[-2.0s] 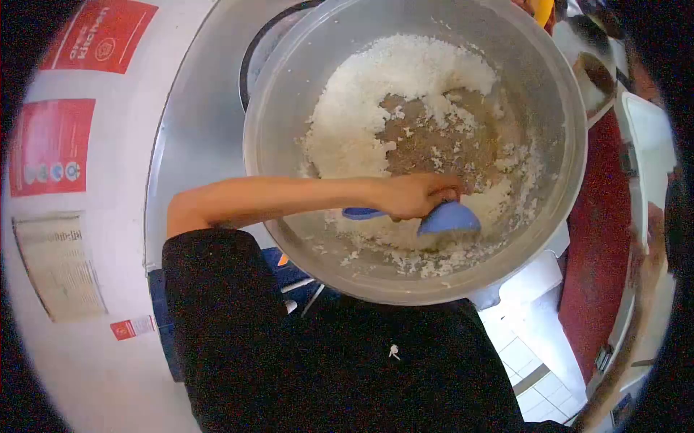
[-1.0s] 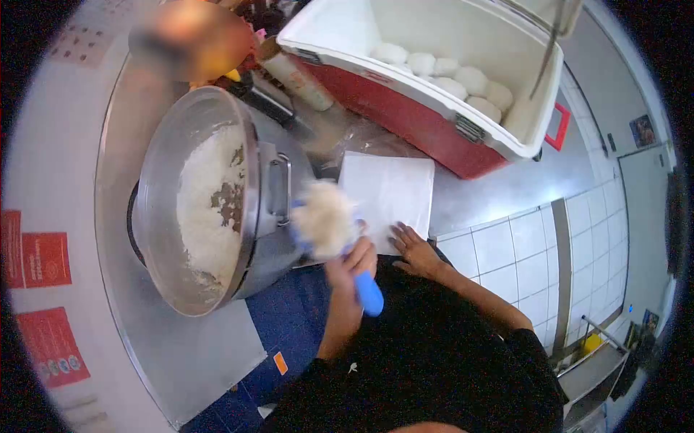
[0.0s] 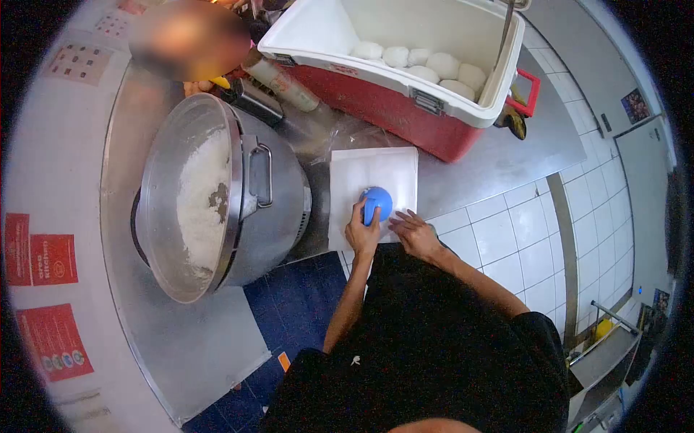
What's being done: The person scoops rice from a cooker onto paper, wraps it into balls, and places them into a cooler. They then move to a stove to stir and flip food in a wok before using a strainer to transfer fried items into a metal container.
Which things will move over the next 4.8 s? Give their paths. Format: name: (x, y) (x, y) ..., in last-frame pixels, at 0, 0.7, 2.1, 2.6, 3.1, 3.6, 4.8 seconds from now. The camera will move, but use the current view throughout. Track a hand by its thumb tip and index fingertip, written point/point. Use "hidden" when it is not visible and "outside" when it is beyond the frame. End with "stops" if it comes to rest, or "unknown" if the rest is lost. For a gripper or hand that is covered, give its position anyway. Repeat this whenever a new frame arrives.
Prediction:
blue plastic rice scoop: (375, 206) (165, 217) (232, 177) stops
white paper rice wrap: (374, 193) (372, 202) (366, 192) (372, 201) (371, 194) (364, 214) (374, 204)
left hand: (377, 208)/(364, 200) (153, 239)/(138, 234) (361, 209)/(359, 207) (391, 225)/(389, 221) (385, 210)/(361, 182) (350, 211)/(353, 203) (363, 194)/(361, 188)
right hand: (400, 236)/(391, 226) (406, 237)/(394, 227) (397, 201)/(405, 200) (405, 213)/(406, 207) (407, 190)/(407, 175) (393, 219)/(388, 217) (388, 201)/(387, 190)

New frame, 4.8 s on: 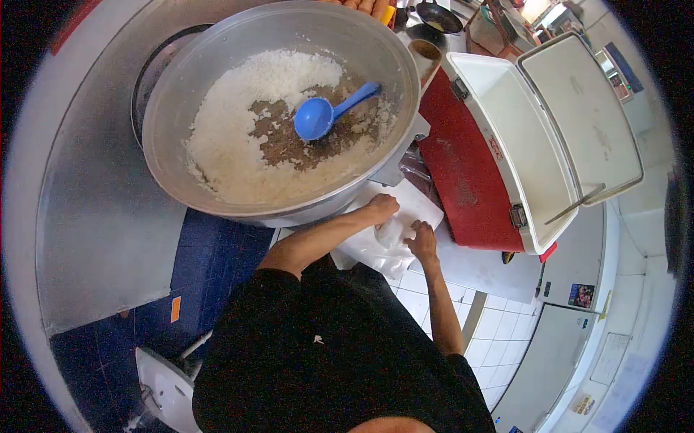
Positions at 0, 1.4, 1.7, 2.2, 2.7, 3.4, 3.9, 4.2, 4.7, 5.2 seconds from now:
blue plastic rice scoop: (325, 114) (325, 114) (325, 114) (325, 114) (322, 118) (208, 160) (220, 149) (254, 166) (314, 178) (347, 167)
white paper rice wrap: (389, 231) (574, 167) (484, 111) hidden hidden hidden hidden hidden hidden hidden
left hand: (387, 216)/(388, 210) (516, 240)/(508, 199) (477, 243)/(471, 203) (330, 119)/(331, 100) (345, 100)/(353, 72) (219, 140)/(226, 129) (220, 132)/(223, 131) (262, 149)/(268, 152) (325, 153)/(326, 163) (354, 128)/(352, 126)
right hand: (406, 238)/(413, 230) (573, 161)/(570, 152) (485, 94)/(490, 94) (441, 93)/(451, 85) (458, 88)/(461, 78) (463, 117)/(463, 104) (480, 124)/(485, 98) (479, 132)/(486, 105) (485, 141)/(488, 115) (487, 144)/(492, 117)

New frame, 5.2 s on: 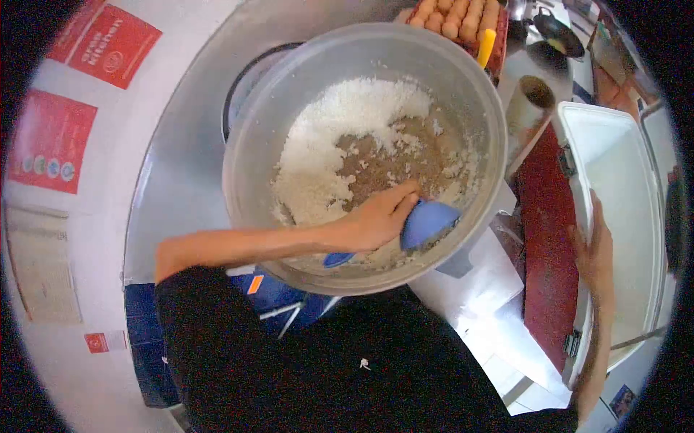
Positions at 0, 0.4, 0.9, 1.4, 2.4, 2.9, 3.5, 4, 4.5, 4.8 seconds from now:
blue plastic rice scoop: (414, 228) (331, 178) (457, 307) (479, 304) (333, 121) (388, 166) stops
white paper rice wrap: (472, 281) (472, 281) (472, 281) (483, 289) (473, 297) (473, 291) (479, 290) (477, 298) (470, 298) (472, 302)
left hand: (415, 194)/(420, 187) (357, 190)/(380, 215) (460, 300)/(467, 298) (479, 316)/(481, 291) (400, 314)/(340, 286) (445, 304)/(446, 294) (469, 295)/(470, 289) (477, 276)/(483, 272) (462, 290)/(463, 286) (462, 293)/(465, 292)
right hand: (582, 224)/(594, 187) (574, 282)/(599, 258) (449, 337)/(461, 320) (457, 339)/(466, 329) (457, 337)/(464, 329) (476, 322)/(476, 321) (508, 285)/(516, 277) (484, 309)/(504, 287) (486, 306)/(493, 296) (493, 305)/(497, 301)

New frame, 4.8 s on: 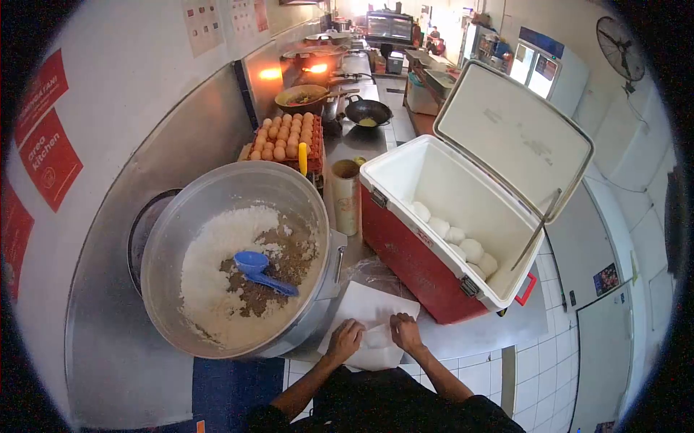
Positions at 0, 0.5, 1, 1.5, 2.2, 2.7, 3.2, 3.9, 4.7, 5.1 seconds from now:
blue plastic rice scoop: (258, 270) (258, 270) (258, 270) (258, 270) (258, 270) (258, 270) (258, 270) (258, 270) (251, 211) (302, 277)
white paper rice wrap: (375, 336) (373, 333) (370, 330) (368, 334) (378, 299) (502, 270) (406, 222) hidden hidden hidden
left hand: (361, 331)/(361, 329) (356, 349)/(360, 343) (357, 333)/(358, 321) (359, 337)/(359, 326) (368, 302)/(366, 293) (476, 300)/(464, 281) (406, 336)/(397, 317) (217, 268)/(212, 270) (245, 212)/(244, 205) (298, 263)/(302, 264)
right hand: (394, 328)/(395, 323) (393, 345)/(394, 339) (390, 335)/(395, 323) (387, 336)/(389, 335) (388, 309)/(395, 298) (487, 278)/(493, 250) (397, 220)/(400, 213) (407, 207)/(404, 207) (404, 218)/(404, 207) (406, 217)/(405, 210)

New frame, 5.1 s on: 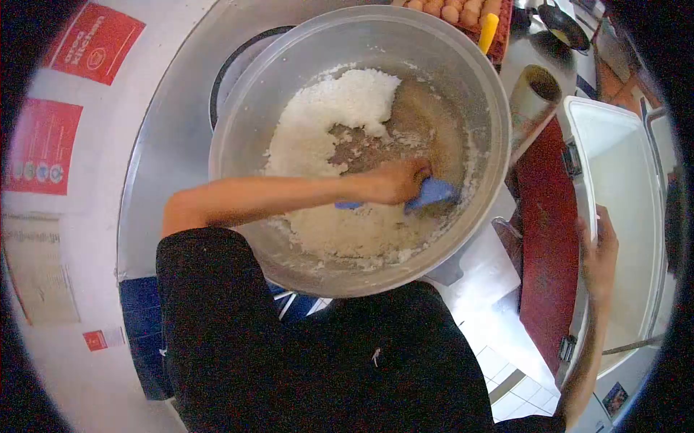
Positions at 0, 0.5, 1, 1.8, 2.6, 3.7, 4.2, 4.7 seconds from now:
blue plastic rice scoop: (421, 195) (379, 174) (382, 225) (381, 274) (455, 260) (374, 168) stops
white paper rice wrap: (477, 278) (477, 278) (477, 278) (477, 278) (477, 278) (467, 280) (466, 270) (471, 270)
left hand: (425, 176)/(430, 178) (371, 160)/(377, 165) (389, 208)/(394, 209) (395, 282)/(430, 277) (469, 296)/(467, 271) (447, 335)/(460, 322) (460, 258)/(458, 253) (450, 294)/(448, 290)
right hand: (583, 220)/(587, 207) (584, 218)/(587, 207) (584, 217)/(588, 205) (437, 326)/(444, 321) (439, 323)/(445, 312) (458, 324)/(458, 319) (485, 280)/(489, 282) (463, 299)/(455, 303)

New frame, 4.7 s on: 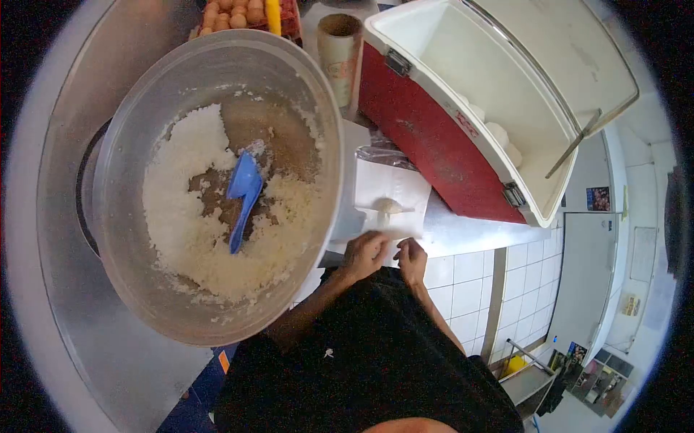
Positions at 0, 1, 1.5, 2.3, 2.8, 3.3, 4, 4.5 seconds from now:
white paper rice wrap: (387, 214) (398, 214) (383, 228) (391, 213) (387, 222) (399, 191) (502, 82) (416, 94)
left hand: (388, 246)/(384, 244) (412, 228)/(407, 199) (367, 231)/(371, 224) (374, 197)/(378, 187) (376, 236)/(377, 220) (394, 204)/(386, 191) (537, 245)/(530, 198) (329, 253)/(309, 233)
right hand: (403, 240)/(399, 249) (413, 204)/(411, 190) (410, 246)/(406, 240) (402, 221)/(413, 199) (397, 235)/(401, 226) (417, 204)/(417, 188) (532, 93)/(525, 76) (419, 102)/(419, 93)

